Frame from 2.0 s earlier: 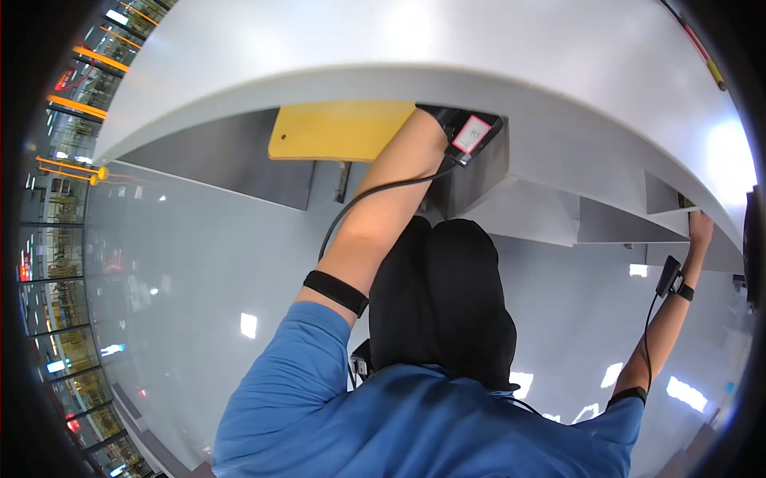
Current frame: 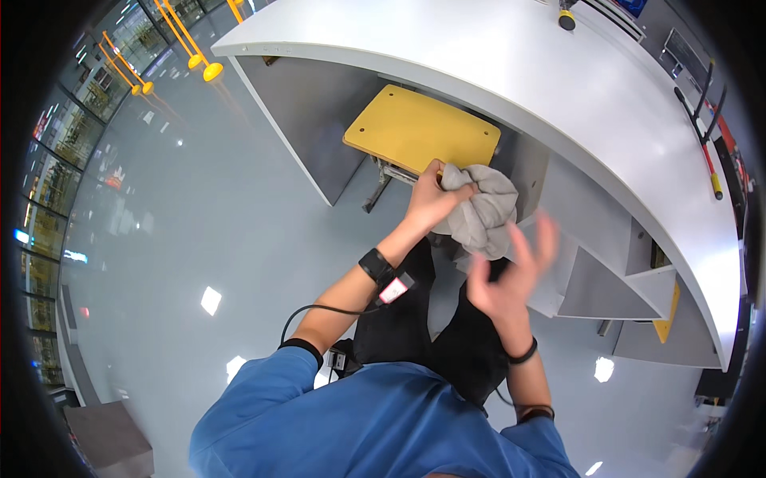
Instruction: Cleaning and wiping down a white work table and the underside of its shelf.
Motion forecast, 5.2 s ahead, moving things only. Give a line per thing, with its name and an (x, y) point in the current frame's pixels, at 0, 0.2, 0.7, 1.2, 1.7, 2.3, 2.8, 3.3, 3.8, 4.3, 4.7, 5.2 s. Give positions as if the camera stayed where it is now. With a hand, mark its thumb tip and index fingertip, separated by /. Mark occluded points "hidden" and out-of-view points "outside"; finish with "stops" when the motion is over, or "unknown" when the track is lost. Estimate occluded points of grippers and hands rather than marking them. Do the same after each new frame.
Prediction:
grey cleaning cloth: (481, 209) (454, 181) (437, 162) (430, 193) (431, 195) (412, 167) (349, 212) (398, 197) (338, 234) (357, 185) (324, 218) (342, 170)
yellow-seated stool: (421, 134) (421, 134) (421, 129) (398, 178) (400, 184) (384, 195) (381, 205) stops
left hand: (472, 187)/(457, 175) (469, 153)/(467, 152) (414, 129)/(409, 106) (392, 184)/(383, 151) (387, 179)/(382, 153) (369, 201)/(356, 175) (334, 212)/(321, 192) (292, 212)/(292, 199) (282, 225)/(287, 213) (294, 223)/(284, 216) (296, 225)/(283, 219) (313, 228)/(305, 221)
right hand: (502, 254)/(527, 228) (452, 192)/(468, 149) (430, 173)/(444, 145) (428, 197)/(441, 169) (428, 202)/(437, 173) (408, 171)/(420, 145) (354, 220)/(356, 189) (391, 206)/(406, 178) (344, 239)/(347, 208) (356, 192)/(363, 163) (329, 222)/(328, 192) (341, 179)/(344, 150)

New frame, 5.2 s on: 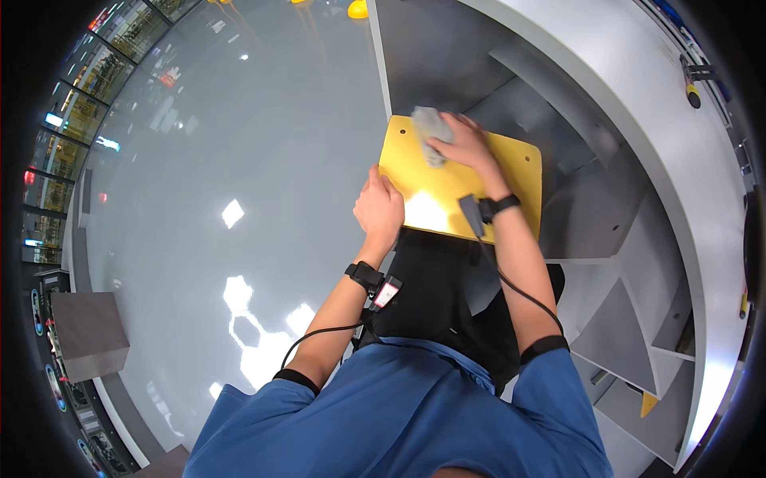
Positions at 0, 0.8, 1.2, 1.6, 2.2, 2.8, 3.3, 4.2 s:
grey cleaning cloth: (432, 133) (516, 150) (478, 197) (383, 145) (430, 197) (492, 186) (484, 199) (507, 159)
yellow-seated stool: (461, 180) (469, 180) (464, 177) (469, 179) (473, 181) (466, 174) (467, 172) (492, 141)
left hand: (386, 179)/(379, 169) (381, 182)/(378, 168) (380, 171)/(376, 167) (361, 168)/(374, 161) (405, 177)/(403, 159) (432, 186)/(421, 153) (435, 184)/(429, 151) (455, 150)/(462, 125)
right hand: (429, 141)/(439, 113) (508, 161)/(529, 139) (475, 204)/(494, 173) (389, 152)/(401, 124) (434, 205)/(450, 174) (490, 195)/(514, 171) (482, 208)/(509, 184) (505, 166)/(528, 152)

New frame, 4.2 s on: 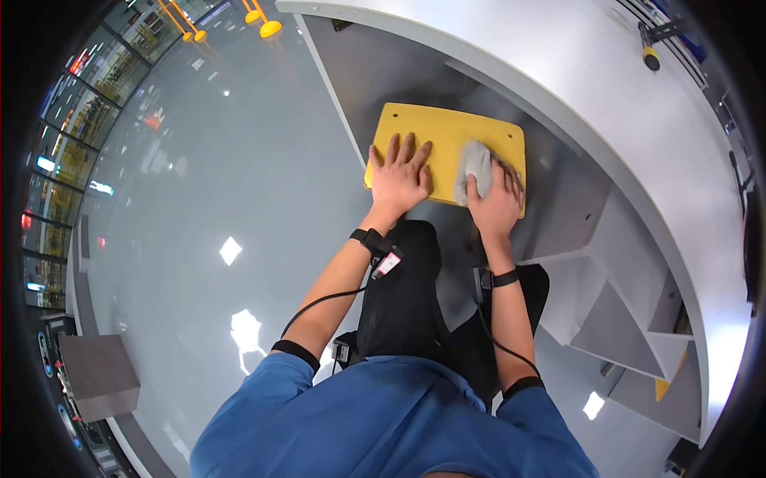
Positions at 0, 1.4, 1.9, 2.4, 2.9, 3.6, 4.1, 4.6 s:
grey cleaning cloth: (474, 170) (519, 128) (491, 98) (387, 58) (433, 46) (426, 68) (370, 131) (418, 92)
yellow-seated stool: (448, 157) (482, 116) (474, 119) (454, 121) stops
left hand: (421, 169)/(426, 143) (358, 79)/(346, 81) (347, 91)/(338, 93) (350, 87)/(340, 90) (356, 83)/(346, 86) (350, 99)/(337, 93) stops
right hand: (473, 177)/(494, 159) (515, 130)/(536, 127) (487, 100)/(503, 90) (367, 62)/(389, 55) (433, 19)/(440, 23) (420, 44)/(413, 52) (370, 106)/(363, 108) (427, 77)/(428, 76)

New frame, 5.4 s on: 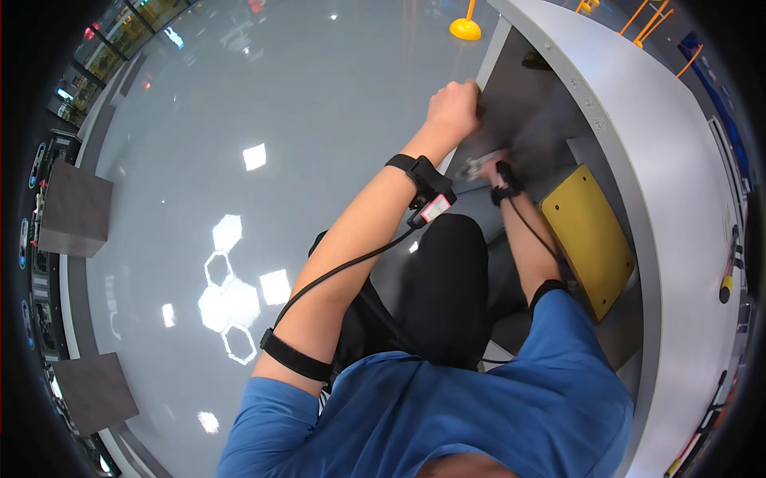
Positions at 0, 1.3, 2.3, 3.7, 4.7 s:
grey cleaning cloth: (483, 165) (479, 163) (496, 103) (524, 39) (475, 137)
left hand: (481, 115)/(468, 99) (488, 113)/(474, 105) (492, 148)/(461, 90) (537, 39)/(494, 3) (484, 143)/(467, 120)
right hand: (469, 156)/(487, 140) (474, 158)/(481, 152) (510, 95)/(494, 93) (654, 368)/(689, 339) (603, 352)/(609, 345)

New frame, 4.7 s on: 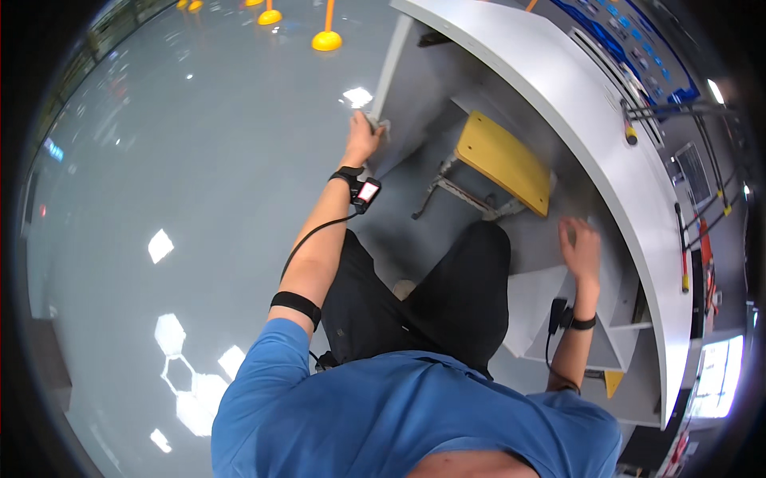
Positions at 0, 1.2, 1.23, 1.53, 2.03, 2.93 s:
grey cleaning cloth: (376, 125) (363, 150) (363, 142) (364, 101) (354, 103) (346, 168)
left hand: (385, 128)/(364, 114) (371, 148)/(356, 139) (373, 140)/(357, 132) (379, 105)/(359, 97) (376, 110)/(359, 100) (367, 152)/(359, 138)

